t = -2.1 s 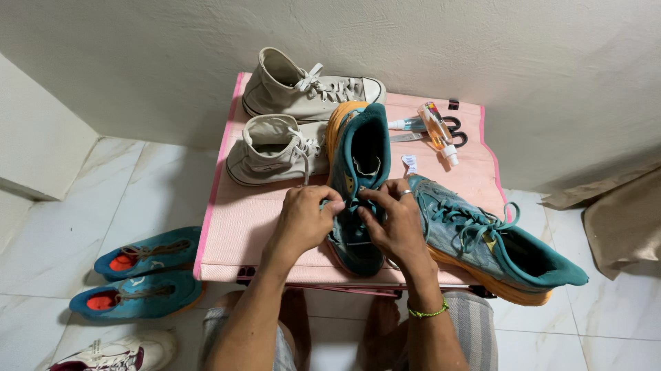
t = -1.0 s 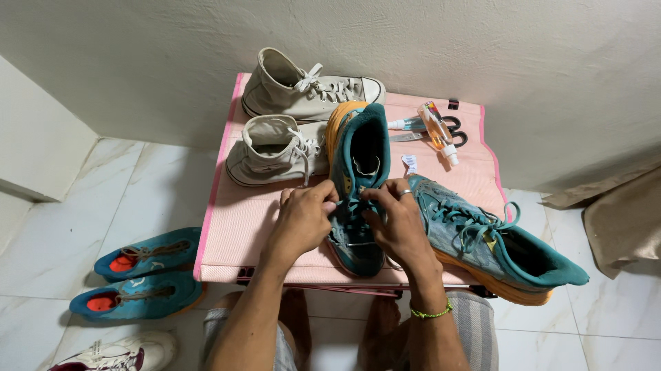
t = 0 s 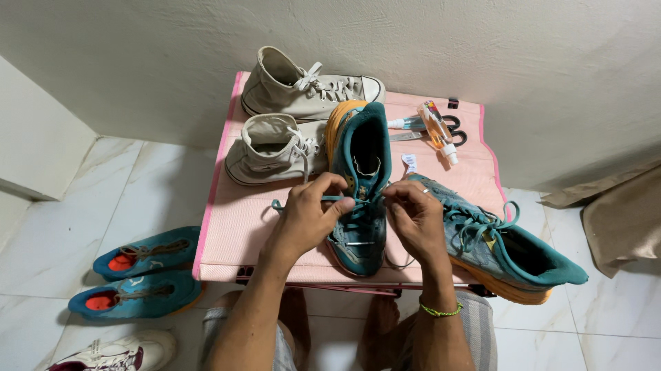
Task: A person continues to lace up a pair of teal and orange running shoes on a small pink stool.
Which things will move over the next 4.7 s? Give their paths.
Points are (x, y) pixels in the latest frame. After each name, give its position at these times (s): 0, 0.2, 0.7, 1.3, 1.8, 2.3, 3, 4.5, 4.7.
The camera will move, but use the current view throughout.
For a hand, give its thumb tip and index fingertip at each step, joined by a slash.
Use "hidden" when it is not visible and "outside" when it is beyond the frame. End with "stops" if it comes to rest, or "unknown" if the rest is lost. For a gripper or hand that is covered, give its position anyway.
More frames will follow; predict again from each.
left hand: (351, 194)/(346, 184) (346, 201)/(347, 196) (346, 196)/(336, 201) (330, 184)/(328, 197) (334, 187)/(334, 189) (345, 188)/(342, 205) (342, 198)/(342, 203) (346, 199)/(342, 200) (348, 198)/(345, 196)
right hand: (390, 201)/(384, 191) (374, 213)/(378, 196) (368, 207)/(369, 201) (380, 202)/(377, 196) (368, 209)/(368, 203) (359, 199)/(359, 196) (365, 196)/(354, 197) (354, 206)/(351, 208) (357, 204)/(359, 201)

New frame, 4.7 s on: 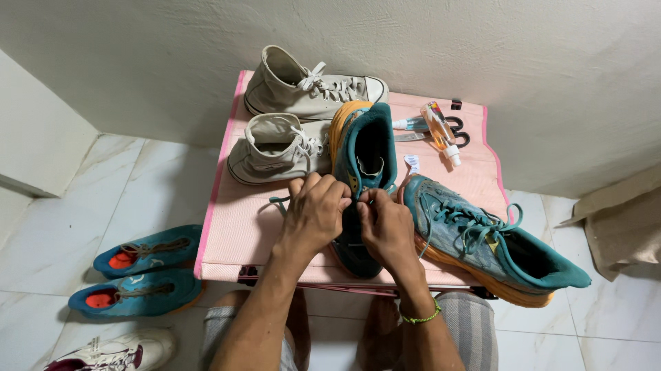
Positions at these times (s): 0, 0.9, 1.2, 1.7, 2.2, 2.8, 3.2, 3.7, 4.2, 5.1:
left hand: (350, 199)/(347, 197) (350, 193)/(349, 193) (350, 198)/(341, 192) (344, 195)/(339, 191) (337, 199)/(335, 196) (346, 192)/(338, 185) (345, 196)/(340, 195) (345, 198)/(343, 188) (351, 184)/(337, 172) (365, 213)/(364, 212)
right hand: (358, 205)/(360, 202) (363, 202)/(364, 199) (355, 202)/(356, 193) (360, 207)/(363, 185) (376, 200)/(368, 194) (356, 203)/(349, 196) (352, 201)/(354, 198) (373, 196)/(370, 187) (394, 189)/(399, 187) (372, 206)/(389, 196)

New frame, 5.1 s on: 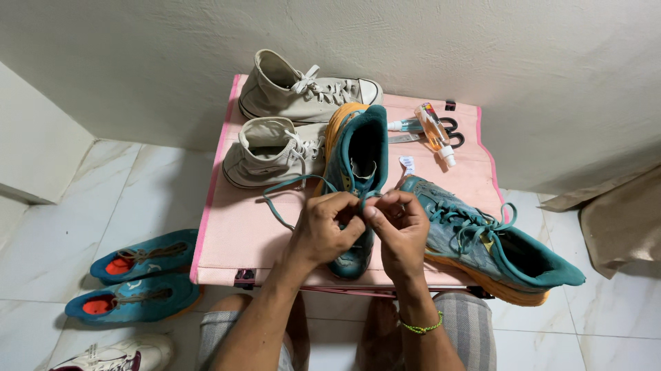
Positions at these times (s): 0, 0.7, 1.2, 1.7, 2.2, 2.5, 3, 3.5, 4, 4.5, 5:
teal shoelace: (362, 201) (364, 203) (365, 194) (366, 199) (362, 205) (362, 207) (363, 214) (362, 199) (353, 197) (357, 201) (360, 206)
left hand: (360, 215)/(360, 214) (353, 205)/(347, 211) (339, 189)/(341, 198) (349, 190)/(340, 178) (327, 212)/(324, 217) (326, 217)/(325, 218) (352, 192)/(346, 180) (364, 198)/(362, 195) (342, 186)/(337, 184) (347, 192)/(344, 194) (360, 197)/(357, 196)
right hand: (368, 208)/(384, 198) (394, 192)/(401, 187) (405, 185)/(419, 192) (403, 189)/(413, 193) (421, 188)/(429, 193) (415, 184)/(425, 182) (391, 195)/(381, 184) (361, 203)/(356, 195) (340, 253)/(343, 245) (353, 265)/(350, 267) (364, 207)/(365, 203)

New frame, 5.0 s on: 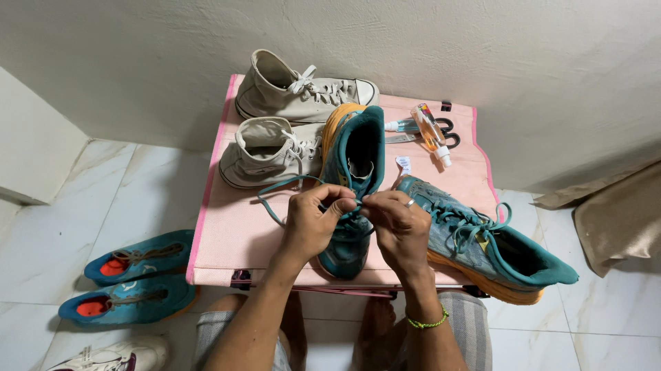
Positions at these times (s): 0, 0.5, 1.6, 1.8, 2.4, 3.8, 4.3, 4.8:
teal shoelace: (357, 205) (360, 204) (359, 201) (360, 201) (365, 198) (369, 203) (363, 199) (345, 195)
left hand: (356, 196)/(354, 196) (358, 199)/(359, 195) (352, 198)/(352, 187) (357, 199)/(355, 189) (365, 200)/(359, 191) (368, 201)/(362, 191) (355, 192)/(334, 181) (334, 190)/(333, 182)
right hand: (361, 206)/(362, 202) (364, 203)/(363, 199) (365, 204)/(363, 200) (365, 202)/(362, 200) (366, 203)/(370, 192) (372, 205)/(376, 201) (370, 202)/(374, 197) (355, 193)/(351, 190)

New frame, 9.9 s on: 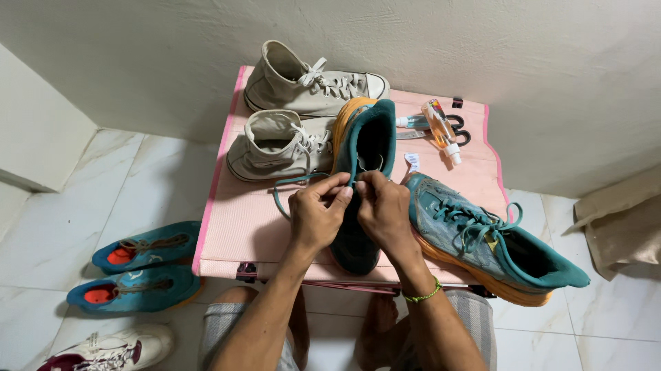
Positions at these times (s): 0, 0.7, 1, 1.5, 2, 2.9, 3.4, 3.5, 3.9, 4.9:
right hand: (362, 183)/(359, 182) (372, 188)/(358, 179) (366, 189)/(359, 175) (365, 184)/(365, 182) (364, 181)/(361, 190) (373, 188)/(369, 191) (368, 187)/(364, 194) (373, 184)/(372, 184) (362, 196)/(362, 178) (362, 188)/(359, 184)

